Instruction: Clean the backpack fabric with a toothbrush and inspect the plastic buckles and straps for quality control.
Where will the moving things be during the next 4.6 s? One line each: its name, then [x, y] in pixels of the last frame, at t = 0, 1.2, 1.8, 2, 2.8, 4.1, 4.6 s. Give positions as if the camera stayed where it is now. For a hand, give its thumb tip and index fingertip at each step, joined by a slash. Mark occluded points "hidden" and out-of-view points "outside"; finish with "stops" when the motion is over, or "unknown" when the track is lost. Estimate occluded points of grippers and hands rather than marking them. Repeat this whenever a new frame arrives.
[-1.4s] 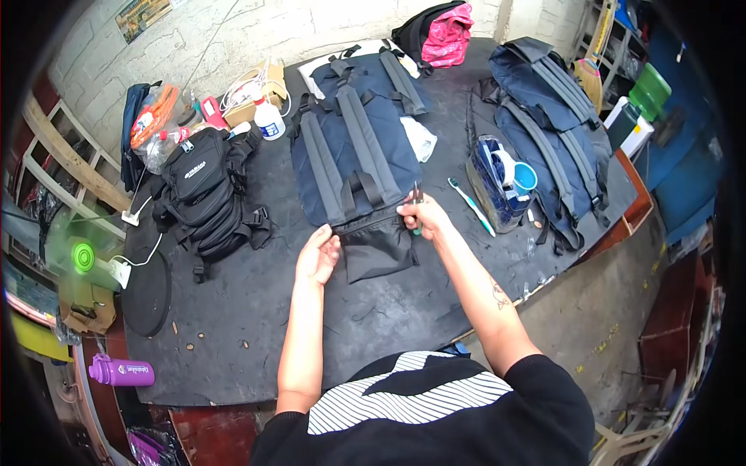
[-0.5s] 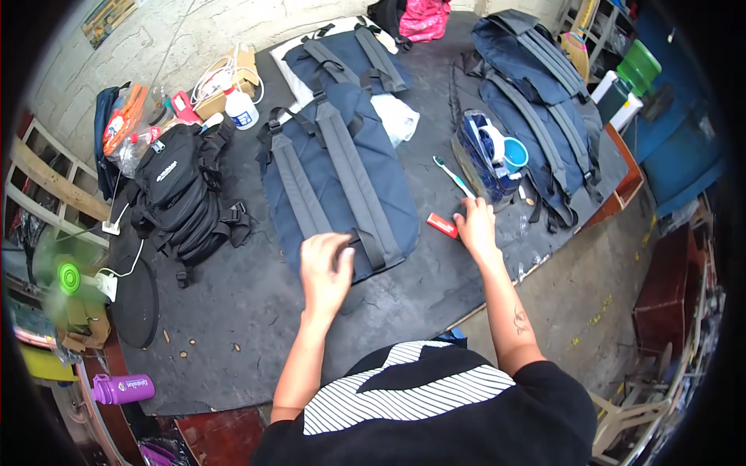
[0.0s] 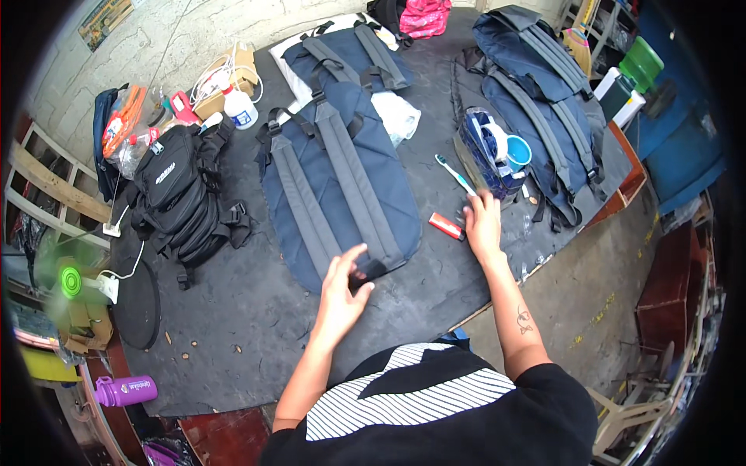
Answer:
navy backpack with gray straps: [338, 189] [315, 166] [336, 182] stops
teal and white toothbrush: [458, 178] [377, 191] [354, 181] [359, 196] [336, 162] [321, 257] [329, 235]
left hand: [373, 286]/[362, 242] [352, 208]/[368, 189] [403, 273]/[395, 245] [402, 275]/[394, 247] [402, 277]/[395, 248] [401, 264]/[402, 231] [400, 265]/[396, 232]
right hand: [470, 209]/[471, 198] [373, 226]/[382, 202] [367, 203]/[370, 185] [368, 221]/[371, 199] [339, 173]/[343, 172] [361, 245]/[361, 231] [348, 218]/[336, 224]

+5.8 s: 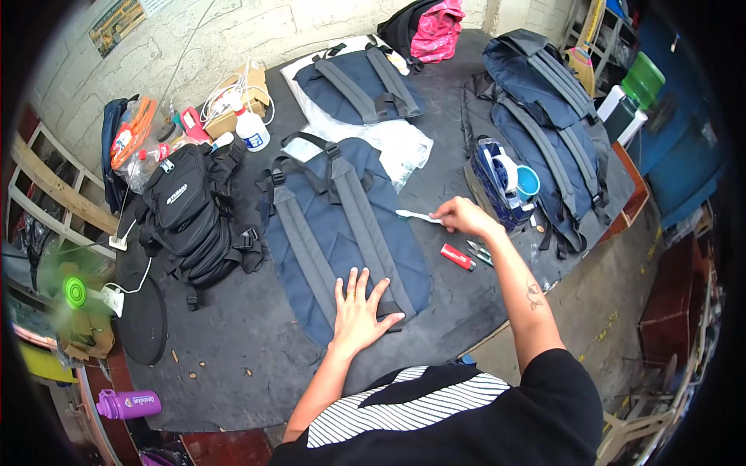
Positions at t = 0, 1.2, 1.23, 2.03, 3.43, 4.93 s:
navy backpack with gray straps: [346, 239] [361, 231] [360, 229] [335, 140] [337, 234] [337, 234]
teal and white toothbrush: [424, 217] [492, 231] [492, 229] [439, 140] [393, 204] [392, 251]
left hand: [401, 314]/[383, 281] [397, 268]/[440, 237] [399, 266]/[439, 235] [264, 34]/[254, 34] [375, 294]/[373, 262] unknown
right hand: [442, 224]/[431, 217] [488, 250]/[485, 253] [489, 250]/[485, 252] [414, 178]/[416, 155] [404, 220]/[401, 204] [413, 261]/[404, 249]

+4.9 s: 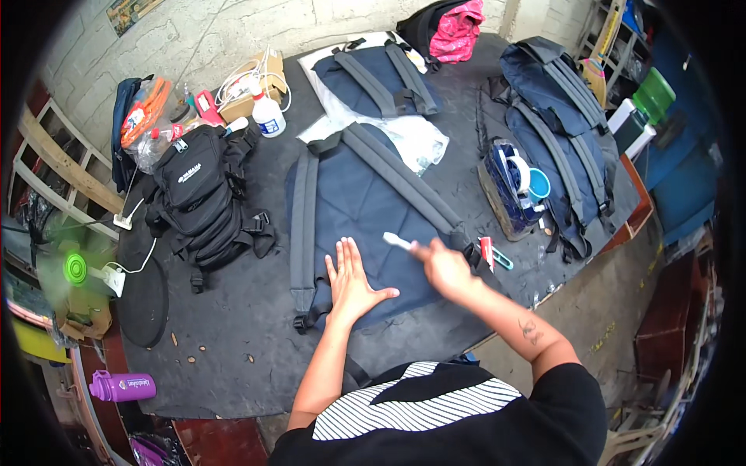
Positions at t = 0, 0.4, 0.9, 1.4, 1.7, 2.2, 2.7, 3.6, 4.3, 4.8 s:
navy backpack with gray straps: [367, 221] [367, 221] [367, 221] [380, 245] [407, 283] [472, 300] [456, 296] [444, 271] [396, 236] [400, 234]
teal and white toothbrush: [404, 245] [395, 245] [357, 234] [452, 200] [440, 181] [494, 192] [466, 103] [487, 202] [498, 222] [498, 222]
red lighter: [486, 252] [486, 252] [486, 252] [486, 252] [486, 252] [486, 252] hidden hidden [480, 253] [440, 244]
right hand: [425, 256]/[417, 243] [417, 256]/[409, 245] [378, 241]/[372, 226] [456, 224]/[460, 194] [439, 202]/[436, 191] [467, 212]/[465, 206] [428, 135]/[426, 134] [473, 220]/[485, 204] [491, 262]/[479, 251] [439, 247]/[435, 243]

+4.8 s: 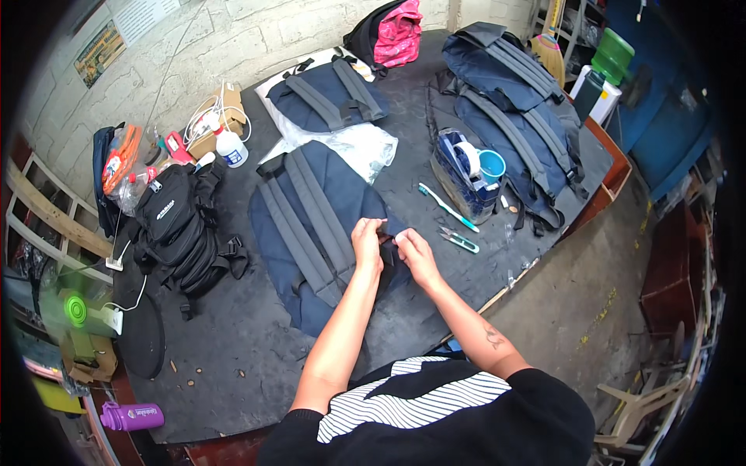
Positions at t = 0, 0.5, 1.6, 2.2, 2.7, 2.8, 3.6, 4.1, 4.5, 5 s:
navy backpack with gray straps: [324, 233] [317, 237] [312, 240] [309, 240] [308, 241] [309, 241] [309, 243] [318, 239] stops
red lighter: [396, 241] [406, 246] [386, 251] [382, 250] [380, 251] [381, 251] [382, 250] [344, 288] [313, 318] [310, 313]
left hand: [376, 222]/[376, 228] [360, 218]/[365, 229] [361, 219]/[367, 231] [359, 219]/[362, 231] [357, 219]/[362, 230] [357, 220]/[362, 230] [357, 218]/[363, 228] [337, 237]/[331, 228] [268, 292]/[287, 289] [269, 309]/[297, 302]
right hand: [395, 244]/[391, 241] [388, 239]/[404, 233] [376, 248]/[389, 242] [375, 248]/[386, 244] [370, 249]/[385, 245] [371, 248]/[385, 244] [373, 247]/[386, 242] [405, 219]/[410, 226] [307, 326]/[314, 310] [310, 314]/[312, 300]

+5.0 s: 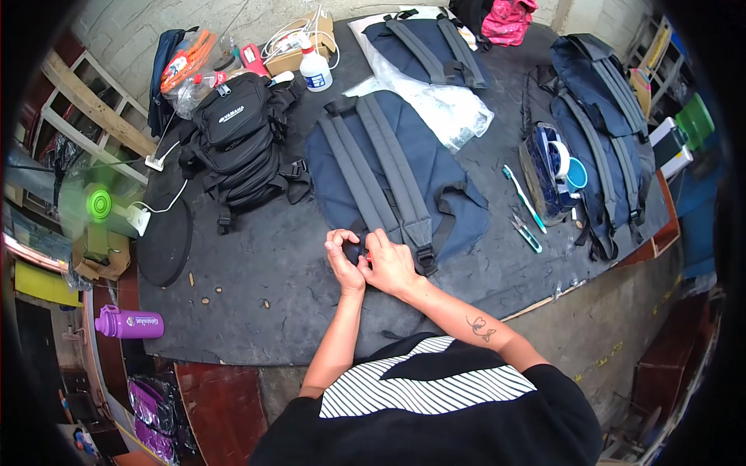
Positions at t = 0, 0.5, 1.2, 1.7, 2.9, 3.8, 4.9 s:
navy backpack with gray straps: [394, 181] [401, 169] [402, 164] [400, 165] [402, 162] [401, 164] [426, 191]
red lighter: [368, 259] [375, 236] [375, 235] [376, 234] [375, 235] [374, 234] [487, 228]
left hand: [325, 243]/[354, 244] [335, 222]/[364, 219] [332, 223]/[364, 221] [334, 219]/[363, 220] [340, 219]/[364, 217] [337, 219]/[365, 217] [402, 110]/[375, 51]
right hand: [363, 259]/[371, 246] [368, 237]/[379, 227] [370, 238]/[380, 227] [368, 236]/[380, 226] [369, 236]/[379, 226] [368, 235]/[378, 226] [475, 229]/[488, 218]

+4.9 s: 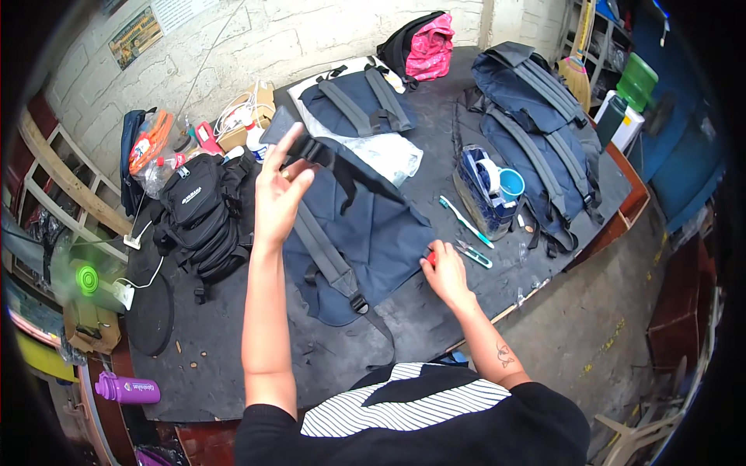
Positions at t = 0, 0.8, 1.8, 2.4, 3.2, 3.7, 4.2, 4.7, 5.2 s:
red lighter: [431, 257] [453, 270] stops
teal thread snips: [474, 254] [464, 203] [407, 202] [417, 175] [432, 135] [437, 153] [456, 186] hidden hidden
left hand: [315, 175]/[288, 129] [360, 184]/[348, 152] [379, 219]/[374, 191] [365, 179]/[371, 161] [408, 179]/[412, 163] [391, 205]/[393, 177] [416, 234]/[412, 211] [402, 234]/[401, 217] [391, 230]/[400, 215]
right hand: [423, 262]/[432, 248] [461, 209]/[462, 198] [394, 204]/[404, 195] [375, 151]/[378, 155] [412, 151]/[407, 136] [436, 143]/[428, 142] [428, 186]/[431, 175] [427, 211]/[433, 202] [425, 222]/[431, 203]

